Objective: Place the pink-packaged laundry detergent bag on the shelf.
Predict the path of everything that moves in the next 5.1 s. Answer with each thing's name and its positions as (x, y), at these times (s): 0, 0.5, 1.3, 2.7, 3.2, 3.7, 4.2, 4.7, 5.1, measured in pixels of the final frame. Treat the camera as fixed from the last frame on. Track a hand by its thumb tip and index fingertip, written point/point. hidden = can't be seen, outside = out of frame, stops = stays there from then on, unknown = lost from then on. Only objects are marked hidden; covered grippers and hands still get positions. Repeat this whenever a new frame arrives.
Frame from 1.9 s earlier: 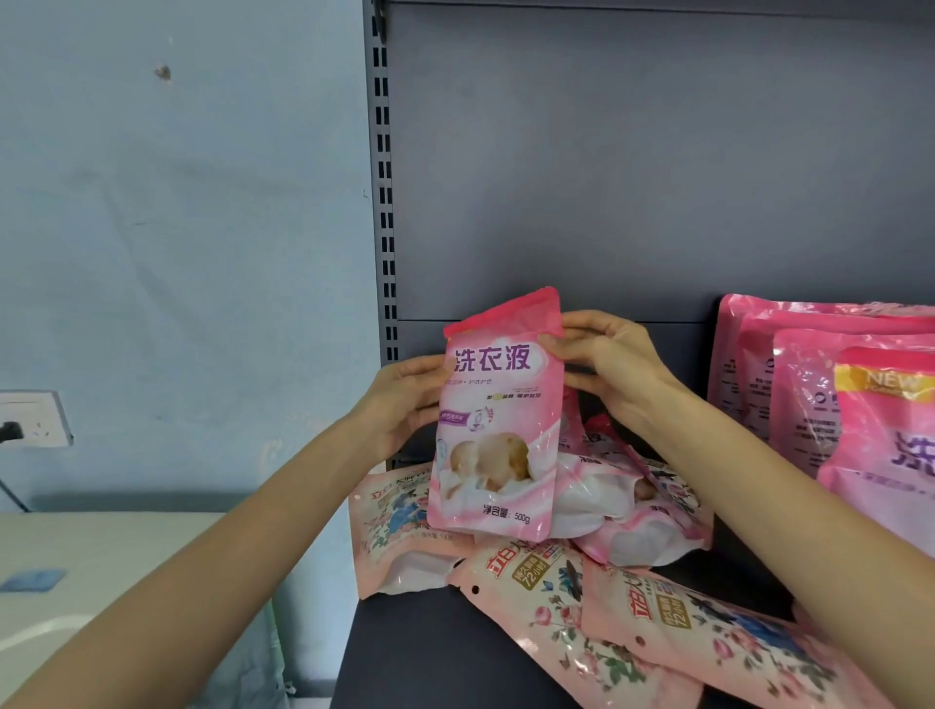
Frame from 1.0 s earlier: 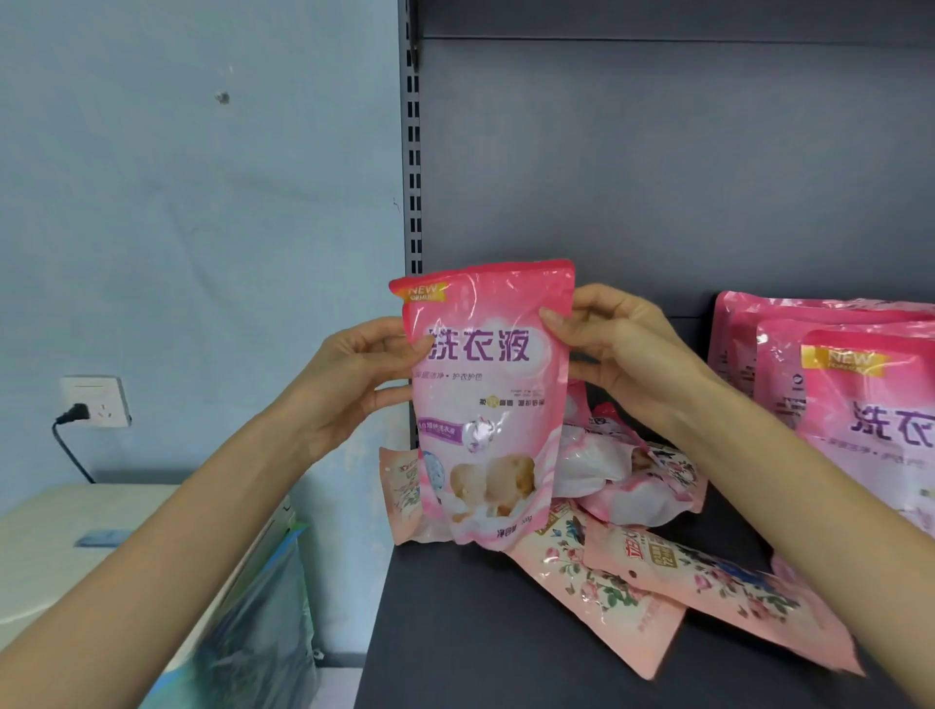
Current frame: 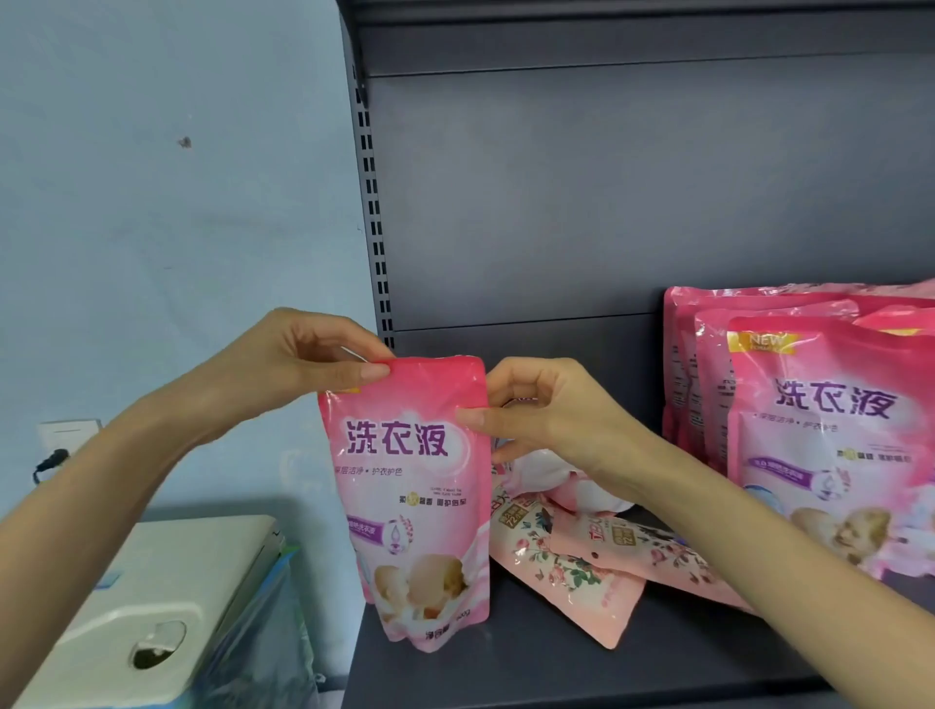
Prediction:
pink laundry detergent bag: (413, 497) (420, 493) (408, 456) stops
pink laundry detergent bag: (535, 468) (535, 468) (536, 452) (513, 377) (501, 347) (497, 351) stops
pink laundry detergent bag: (592, 494) (592, 494) (592, 494) (592, 494) (592, 494) (592, 494) (592, 494) (585, 464) (583, 456)
left hand: (386, 379)/(401, 363) (399, 371)/(399, 368) (483, 372)/(489, 370) (468, 312)/(472, 322) (472, 279)/(478, 287) (469, 275)/(475, 283) (464, 283)/(471, 290) (478, 288)/(485, 288) (483, 290)/(487, 292)
right hand: (459, 418)/(464, 410) (548, 340)/(545, 348) (531, 379)/(545, 394) (509, 304)/(520, 296) (521, 289)/(526, 283) (556, 279)/(528, 320) (564, 389)/(584, 388) (559, 417)/(586, 410) (569, 406)/(575, 395)

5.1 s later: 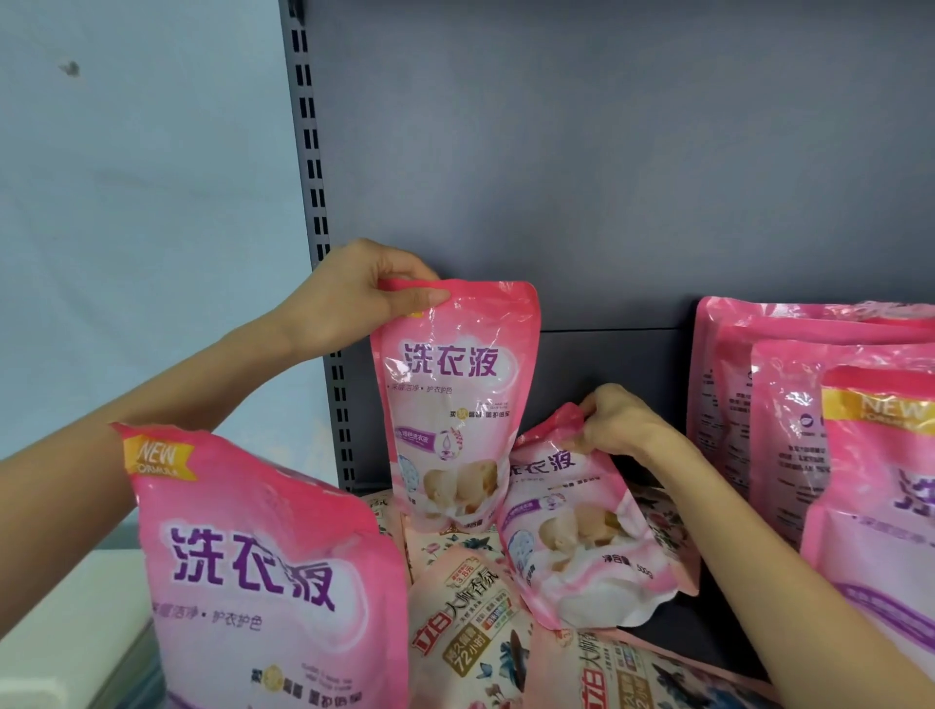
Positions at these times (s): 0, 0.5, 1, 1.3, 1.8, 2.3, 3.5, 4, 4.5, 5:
pink laundry detergent bag: (454, 402) (452, 404) (439, 404) (434, 408) (434, 407) (433, 405) (444, 405) (442, 407) (448, 403) (489, 406)
pink laundry detergent bag: (577, 523) (585, 515) (586, 503) (582, 470) (568, 405) (544, 389) (543, 402) stops
peach floral fragrance pouch: (668, 529) (668, 529) (668, 529) (668, 529) (668, 529) (668, 529) (668, 529) (619, 530) (616, 547) (676, 650)
left hand: (449, 293)/(454, 297) (453, 297)/(467, 293) (432, 296)/(444, 297) (445, 303)/(438, 305) (445, 299)/(446, 298) (451, 298)/(441, 297) (468, 310)/(471, 310) (464, 308)/(463, 313) (473, 297)/(474, 299) (521, 298)/(524, 298)
right hand: (563, 444)/(572, 427) (540, 403)/(547, 410) (528, 384)/(535, 387) (532, 342)/(535, 344) (536, 293)/(547, 294) (536, 282)/(549, 285) (577, 316)/(559, 318) (590, 473)/(615, 437) (575, 582)/(603, 533) (589, 558)/(655, 554)

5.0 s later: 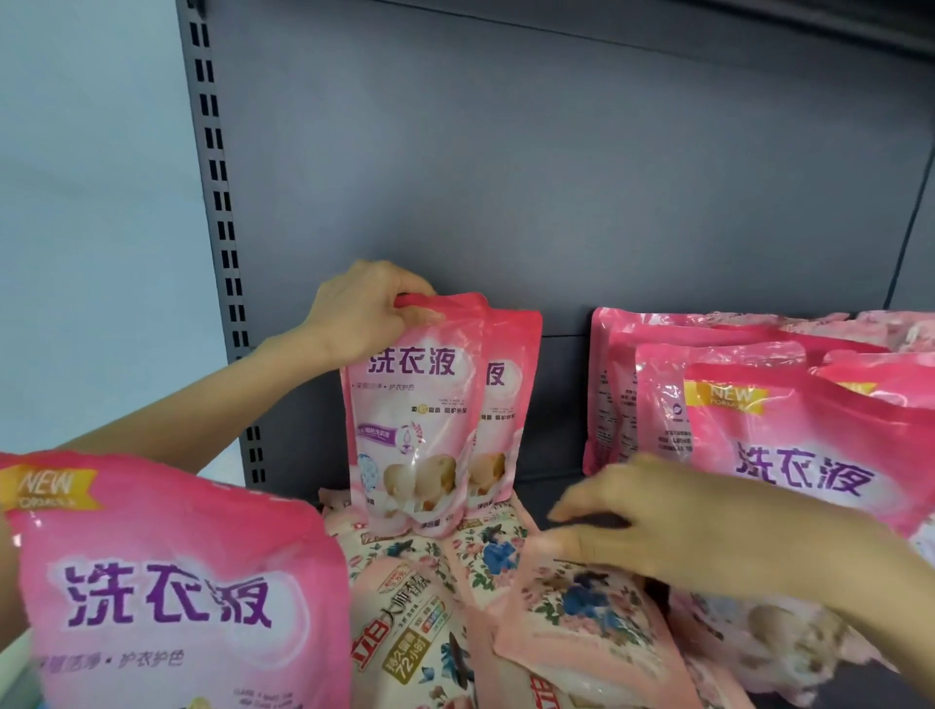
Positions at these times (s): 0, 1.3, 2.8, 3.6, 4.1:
pink laundry detergent bag: (413, 412) (457, 401) (486, 394) (504, 407) (511, 397)
pink laundry detergent bag: (501, 406) (578, 425) (603, 424) stops
left hand: (441, 308)/(444, 308) (485, 307)/(480, 305) (454, 333)/(451, 330) (481, 323)/(478, 298) (395, 406)/(404, 351)
right hand: (514, 539)/(567, 532) (582, 345)/(578, 341) (505, 318)/(515, 313) (511, 319)/(514, 291) (455, 429)/(456, 358)

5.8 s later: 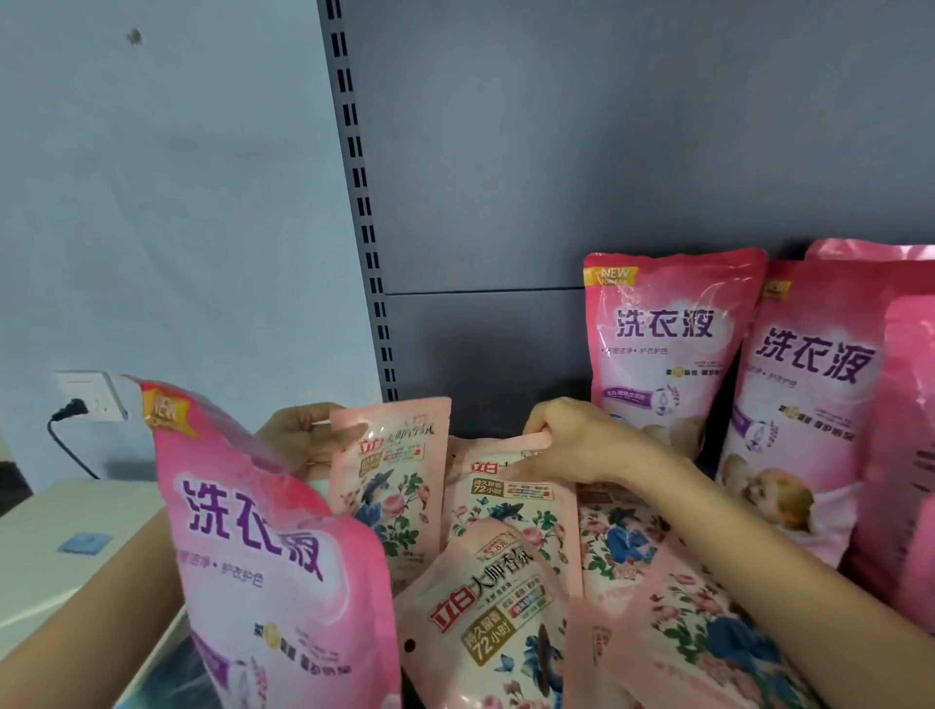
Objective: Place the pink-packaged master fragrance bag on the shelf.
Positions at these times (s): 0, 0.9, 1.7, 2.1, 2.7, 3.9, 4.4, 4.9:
peach floral fragrance pouch: (389, 485) (388, 441) (372, 430) (375, 435) (403, 443) (348, 428) stops
peach floral fragrance pouch: (508, 504) (502, 459) (481, 410) (478, 405) (475, 417) (405, 427) stops
peach floral fragrance pouch: (482, 450) (482, 450) (482, 450) (482, 450) (482, 450) (504, 503) (508, 501) (513, 479)
left hand: (355, 433)/(361, 431) (364, 358)/(373, 353) (369, 352)/(373, 353) (403, 379)/(404, 368) (420, 348)/(414, 351) (368, 362)/(377, 360) stops
right hand: (497, 472)/(521, 439) (493, 394)/(509, 373) (481, 352)/(500, 332) (488, 349)/(498, 338) (458, 348)/(454, 350) (504, 461)/(526, 439) (507, 468)/(512, 448) (509, 451)/(505, 425)

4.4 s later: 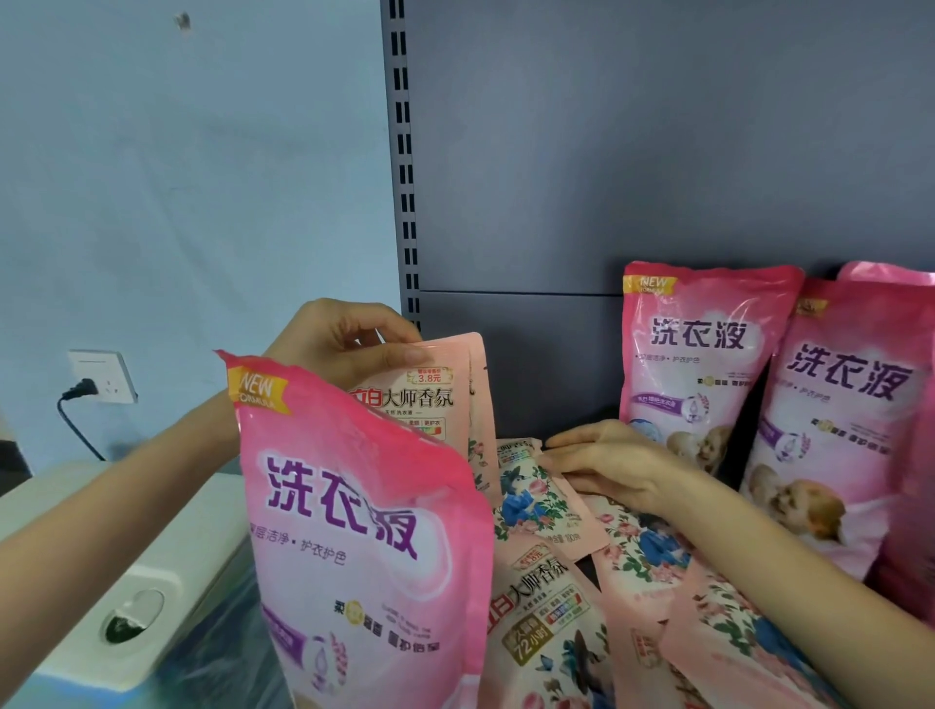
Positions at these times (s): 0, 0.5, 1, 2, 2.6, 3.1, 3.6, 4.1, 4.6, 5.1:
peach floral fragrance pouch: (424, 417) (422, 416) (428, 421) (475, 425) (486, 432) (497, 440) stops
peach floral fragrance pouch: (481, 421) (481, 417) (489, 430) (539, 413) (548, 415) (558, 417) stops
peach floral fragrance pouch: (535, 500) (544, 478) (528, 407) (562, 390) (554, 391) (574, 399) stops
left hand: (427, 352)/(435, 354) (427, 354)/(437, 354) (439, 363)/(446, 356) (508, 338)/(502, 335) unknown
right hand: (536, 467)/(537, 449) (539, 450)/(534, 425) (536, 390)/(531, 361) (543, 384)/(539, 378) (557, 361)/(549, 348) (560, 376)/(578, 319) (631, 428)/(620, 333) (675, 599)/(636, 428) outside/(742, 549) (592, 645)/(579, 527)

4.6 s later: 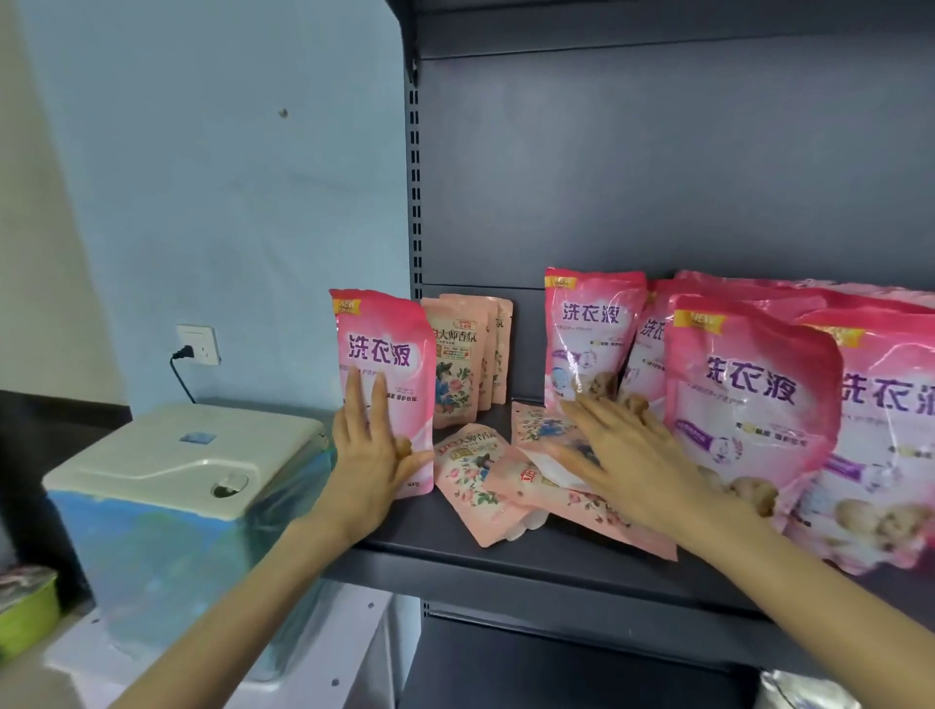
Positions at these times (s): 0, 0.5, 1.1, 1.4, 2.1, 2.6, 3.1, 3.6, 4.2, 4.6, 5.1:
peach floral fragrance pouch: (479, 482) (479, 482) (486, 481) (490, 468) (511, 413) (519, 413) (497, 412) (413, 415) (400, 418) stops
left hand: (431, 428)/(384, 379) (441, 412)/(412, 378) (432, 431)/(429, 384) (428, 431)/(426, 372) (490, 393)/(485, 341) (500, 398)/(507, 396) (469, 388)/(472, 382) (380, 394)/(386, 385) (364, 390)/(372, 379) (365, 388)/(371, 376) (367, 408)/(343, 357)
right hand: (548, 443)/(555, 392) (487, 441)/(496, 403) (474, 442)/(489, 419) (486, 422)/(499, 416) (542, 371)/(553, 362) (551, 367)/(555, 357) (533, 383)/(530, 362) (442, 387)/(441, 368) (432, 405)/(434, 396) (434, 407)/(433, 397) (475, 431)/(495, 387)

